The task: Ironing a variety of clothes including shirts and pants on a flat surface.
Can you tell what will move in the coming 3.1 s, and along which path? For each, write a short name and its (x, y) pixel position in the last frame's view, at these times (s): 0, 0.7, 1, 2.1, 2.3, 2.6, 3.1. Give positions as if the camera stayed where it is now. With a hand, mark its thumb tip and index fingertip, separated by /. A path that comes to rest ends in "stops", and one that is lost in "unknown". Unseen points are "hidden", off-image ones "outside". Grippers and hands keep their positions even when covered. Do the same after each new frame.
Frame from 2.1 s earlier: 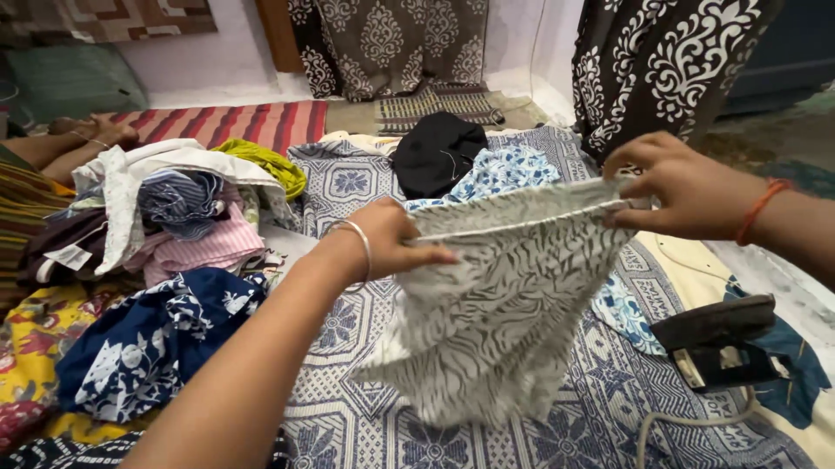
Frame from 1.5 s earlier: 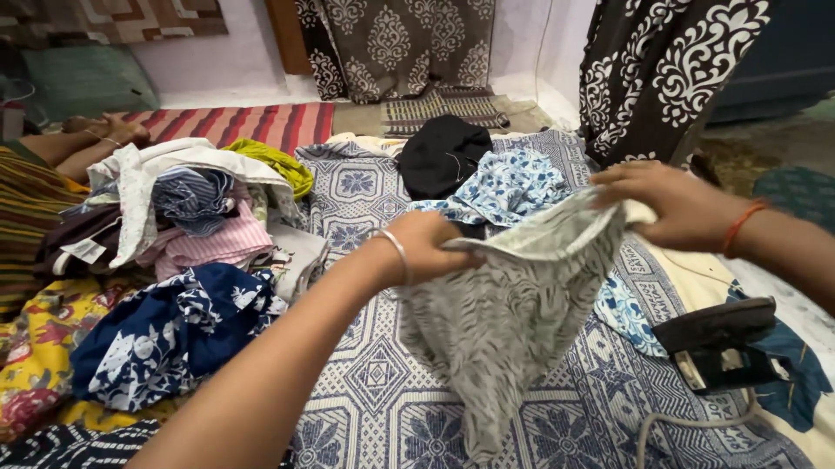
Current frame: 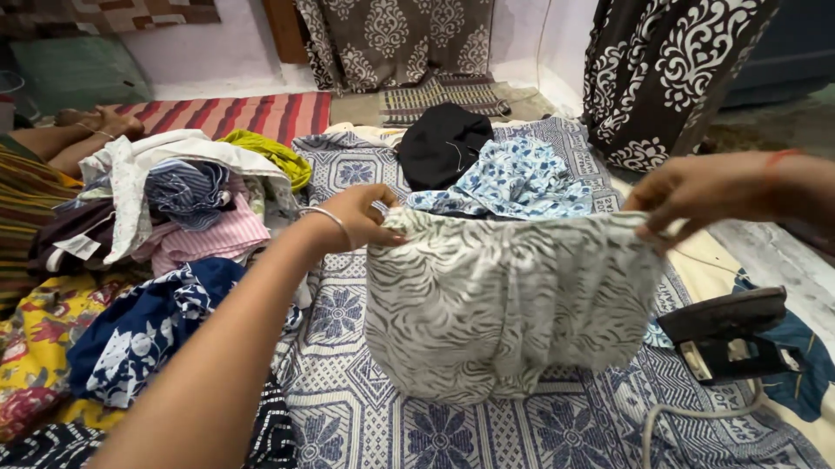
white and green zebra-print shorts: (502, 300) (469, 297) (460, 357) (466, 372) (465, 375) (460, 365) (479, 367)
left hand: (403, 237)/(398, 209) (362, 356)/(380, 351) outside (405, 313)/(385, 282) (381, 310)/(367, 299) (365, 300)/(347, 281) (470, 275)/(455, 273)
right hand: (624, 233)/(619, 232) (604, 377)/(580, 338) outside/(550, 444) (527, 297)/(543, 280) (562, 307)/(569, 303) (583, 313)/(590, 302) (587, 282)/(585, 277)

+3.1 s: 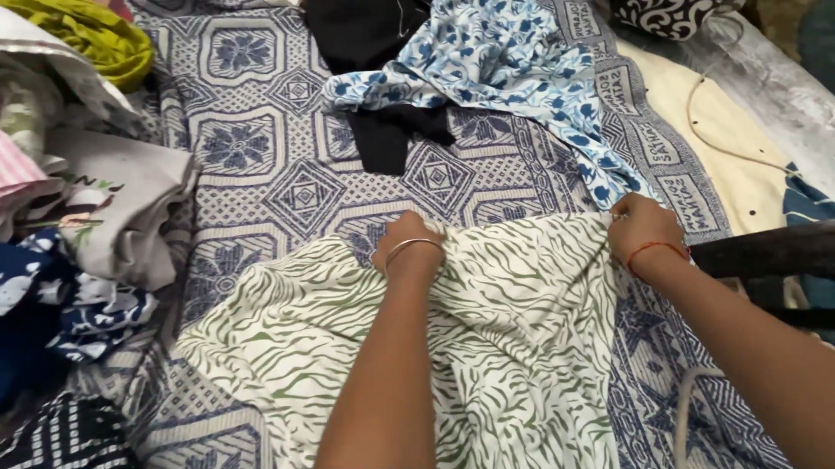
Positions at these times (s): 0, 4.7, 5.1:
white and green zebra-print shorts: (459, 365) (424, 351) (424, 351)
black corded iron: (776, 267) (578, 262) (619, 267)
right hand: (621, 224)/(616, 214) (548, 202)/(578, 224) (607, 211)/(632, 235)

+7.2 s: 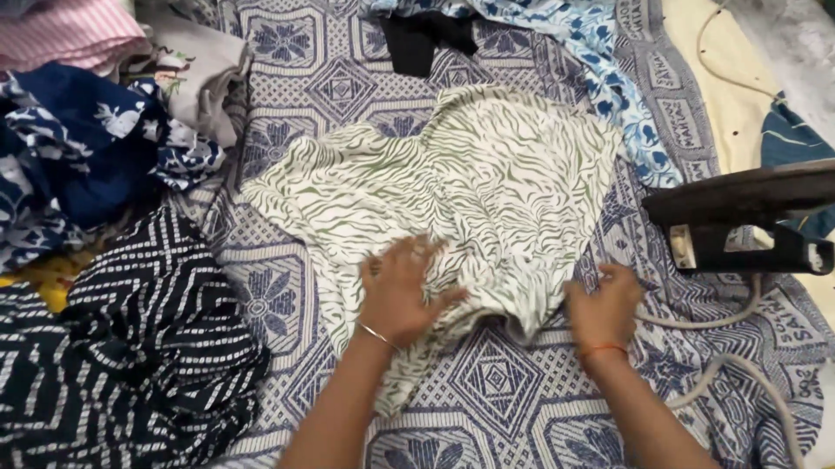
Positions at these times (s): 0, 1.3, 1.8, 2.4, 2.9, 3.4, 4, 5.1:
white and green zebra-print shorts: (450, 228) (447, 232) (450, 231) (416, 205) (425, 202) (425, 202) (431, 206) (431, 231)
black corded iron: (744, 219) (744, 219) (679, 233) (326, 268) (293, 240) (353, 201) (347, 139) hidden
left hand: (465, 291)/(443, 241) (330, 253)/(289, 248) (306, 276)/(300, 280) (273, 292)/(273, 290) (272, 294)/(257, 289) (261, 202)/(230, 204) (267, 162)/(231, 147) (327, 232)/(286, 212)
right hand: (571, 284)/(606, 267) (728, 250)/(727, 241) (661, 173)/(659, 197) (292, 239)/(339, 226) (265, 204)/(295, 181) (325, 158)/(353, 144) (316, 98)/(346, 76) unknown

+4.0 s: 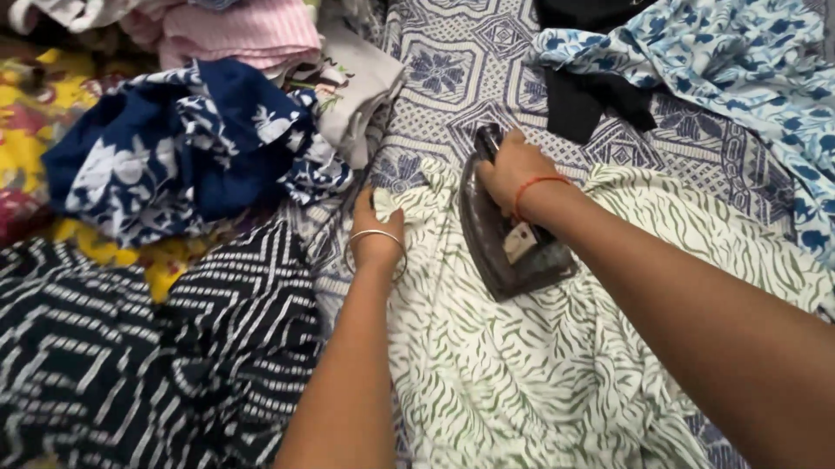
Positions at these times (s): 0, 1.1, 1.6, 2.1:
white and green zebra-print shorts: (574, 319) (563, 345) (573, 332) (597, 327)
black corded iron: (509, 224) hidden hidden outside
left hand: (399, 210)/(369, 186) (444, 310)/(406, 272) (503, 330)/(443, 260) (541, 311)/(515, 284)

